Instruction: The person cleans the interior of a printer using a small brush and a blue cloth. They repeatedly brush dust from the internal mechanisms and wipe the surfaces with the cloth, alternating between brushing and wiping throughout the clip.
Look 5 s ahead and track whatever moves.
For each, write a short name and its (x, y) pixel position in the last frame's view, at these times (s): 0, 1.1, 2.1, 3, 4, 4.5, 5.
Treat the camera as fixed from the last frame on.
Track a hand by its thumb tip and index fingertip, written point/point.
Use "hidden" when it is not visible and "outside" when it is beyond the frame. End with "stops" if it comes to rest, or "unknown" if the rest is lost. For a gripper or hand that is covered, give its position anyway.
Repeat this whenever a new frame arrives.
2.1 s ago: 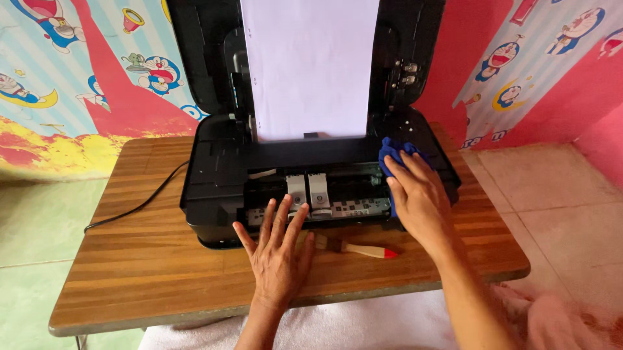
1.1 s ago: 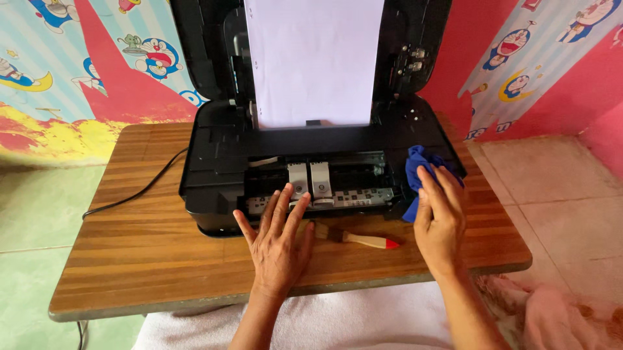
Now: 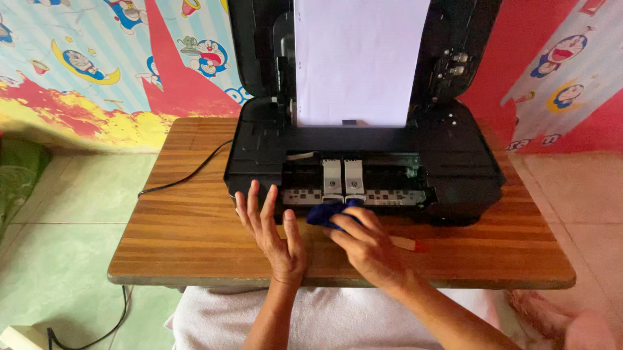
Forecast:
blue cloth: (328, 212) (324, 171) hidden (377, 225) (290, 199) (298, 230) (327, 245)
small wooden brush with red tip: (401, 243) (401, 243) (401, 243) (401, 243) (401, 243) (401, 243) (370, 232)
left hand: (289, 210)/(274, 187) (321, 216)/(322, 199) (310, 213)/(305, 192) (321, 216)/(322, 197) (293, 220)/(242, 193) (273, 222)/(246, 194) (348, 252)/(356, 234)
right hand: (338, 237)/(330, 232) (336, 187)/(323, 171) (307, 186)/(298, 179) (371, 198)/(365, 191) (300, 212)/(286, 197) (317, 254)/(300, 241) (392, 248)/(378, 227)

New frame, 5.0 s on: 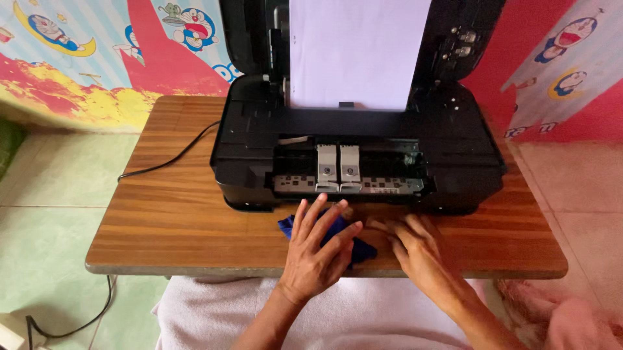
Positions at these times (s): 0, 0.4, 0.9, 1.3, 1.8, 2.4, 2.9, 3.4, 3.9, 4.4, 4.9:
blue cloth: (326, 235) (310, 228) (320, 224) (334, 229) stops
small wooden brush with red tip: (375, 225) (411, 212) (429, 162) (405, 152) (414, 142) (397, 141) (405, 148) (411, 149) (411, 150) (415, 140) (399, 141)
left hand: (349, 243)/(358, 225) (365, 239)/(375, 226) (392, 242)/(406, 229) (397, 239)/(414, 233) (392, 241)/(402, 235) (386, 249)/(400, 241) (389, 248)/(401, 240) (388, 253)/(401, 245) stops
right hand: (393, 239)/(379, 217) (419, 221)/(421, 202) (428, 161)/(434, 156) (400, 158)/(405, 159) (406, 143)/(413, 145) (388, 148)/(396, 149) (398, 149)/(406, 152) (408, 152)/(411, 154) (409, 152)/(413, 153) (410, 141)/(416, 143) (397, 147)/(400, 144)

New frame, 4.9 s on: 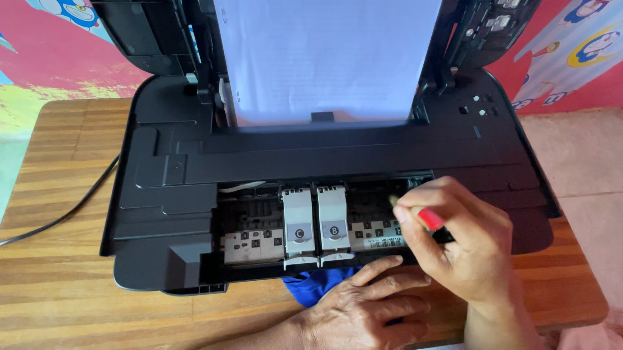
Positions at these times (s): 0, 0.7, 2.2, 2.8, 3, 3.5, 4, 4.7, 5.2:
small wooden brush with red tip: (416, 211) (430, 203) (406, 228) (386, 245) (277, 248) (231, 229) (243, 233) (267, 261) (270, 268)
left hand: (401, 343)/(417, 328) (403, 344)/(412, 330) (402, 343)/(416, 332) (386, 347)/(415, 332) (392, 328)/(398, 308) (361, 332)/(371, 305) (365, 332)/(368, 307) (365, 322)/(370, 302) (368, 317)/(365, 302)
right hand: (405, 204)/(413, 202) (418, 196)/(422, 196) (393, 225)/(395, 218) (387, 243)/(385, 229) (264, 252)/(262, 239) (215, 235)/(221, 233) (226, 249)/(220, 237) (257, 269)/(259, 263) (267, 277)/(271, 277)

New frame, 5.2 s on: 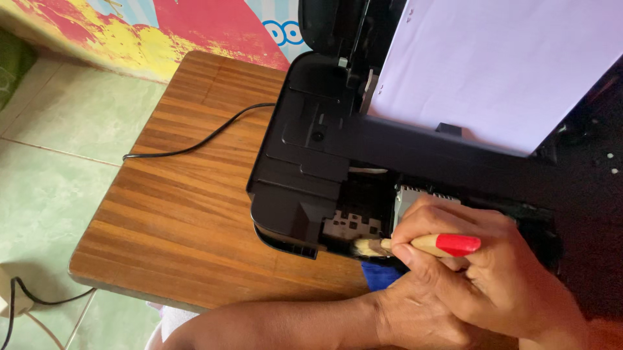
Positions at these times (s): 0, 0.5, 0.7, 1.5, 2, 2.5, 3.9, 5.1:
small wooden brush with red tip: (414, 246) (410, 242) (419, 247) (451, 233) (547, 243) (582, 246) (540, 253) (590, 314)
left hand: (461, 324)/(462, 309) (458, 328)/(459, 313) (454, 333)/(456, 313) (447, 339)/(458, 317) (486, 329)/(495, 317) (491, 326)/(496, 315) (497, 326)/(506, 319) (416, 279)/(432, 247)
right hand: (409, 253)/(413, 254) (401, 257)/(400, 238) (399, 254)/(398, 237) (445, 240)/(445, 221) (542, 228)/(548, 232) (571, 232)/(576, 232) (531, 239)/(541, 243) (582, 304)/(582, 307)

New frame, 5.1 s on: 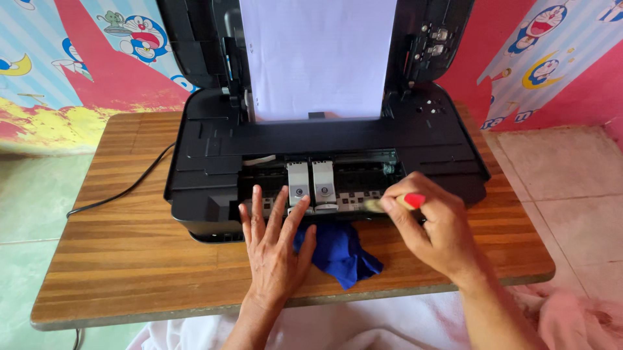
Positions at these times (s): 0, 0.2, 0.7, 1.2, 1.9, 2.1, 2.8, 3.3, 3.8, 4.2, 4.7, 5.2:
small wooden brush with red tip: (394, 203) (404, 198) (401, 208) (395, 199) (363, 198) (359, 196) (271, 184) (268, 191) (281, 193) (273, 203) (279, 192) (273, 189)
left hand: (310, 229)/(306, 198) (310, 229)/(305, 198) (311, 233)/(306, 199) (311, 233)/(306, 200) (309, 239)/(302, 201) (308, 256)/(301, 218) (304, 267)/(305, 248) (304, 268)/(305, 250) (302, 270)/(302, 255) stops
right hand: (388, 199)/(390, 201) (398, 190)/(398, 195) (400, 200)/(390, 202) (405, 200)/(397, 197) (364, 199)/(360, 199) (359, 191)/(353, 192) (261, 183)/(265, 184) (257, 191)/(259, 192) (270, 192)/(275, 195) (263, 202)/(269, 203) (269, 193)/(273, 191) (266, 195)/(263, 189)

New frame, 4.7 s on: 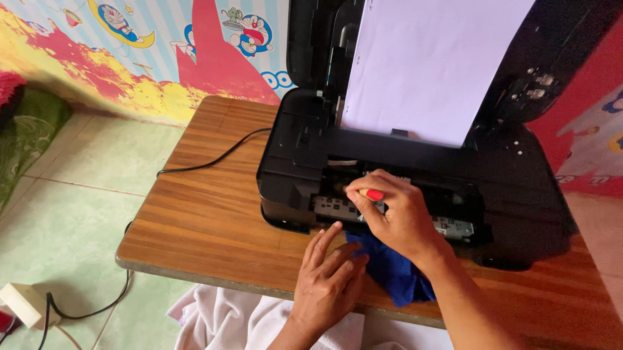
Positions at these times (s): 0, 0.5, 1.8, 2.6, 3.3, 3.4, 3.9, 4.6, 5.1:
small wooden brush with red tip: (360, 192) (358, 188) (360, 212) (382, 213) (379, 220) (379, 210) (323, 250) (356, 251) (360, 247)
left hand: (359, 267)/(363, 257) (361, 266)/(363, 257) (358, 268)/(362, 258) (356, 267)/(360, 258) (336, 259)/(308, 234) (317, 254)/(279, 226) (275, 247)/(246, 215) (302, 241)/(266, 210) (313, 240)/(308, 222)
right hand: (352, 191)/(354, 190) (350, 192)/(348, 186) (353, 213)/(350, 209) (380, 212)/(373, 207) (381, 213)/(372, 209) (386, 212)/(378, 206) (317, 259)/(319, 250) (347, 251)/(348, 245) (362, 250)/(361, 239)

